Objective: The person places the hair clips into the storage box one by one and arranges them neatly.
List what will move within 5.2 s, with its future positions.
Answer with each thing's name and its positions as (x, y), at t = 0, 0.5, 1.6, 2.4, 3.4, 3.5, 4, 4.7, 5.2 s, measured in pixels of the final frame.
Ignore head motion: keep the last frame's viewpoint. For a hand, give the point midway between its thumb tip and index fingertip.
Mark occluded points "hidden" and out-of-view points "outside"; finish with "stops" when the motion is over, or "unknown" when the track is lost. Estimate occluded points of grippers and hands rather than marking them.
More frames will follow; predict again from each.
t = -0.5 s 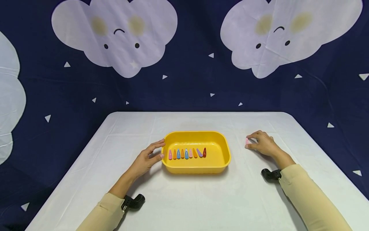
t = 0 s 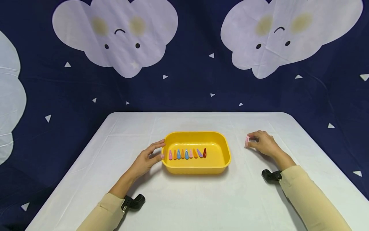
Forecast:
pink hair clip: (247, 141) (245, 135) (222, 138) (213, 142) (209, 149) (210, 150) stops
right hand: (248, 140) (245, 135) (221, 138) (213, 143) (209, 149) (209, 150) (209, 152) stops

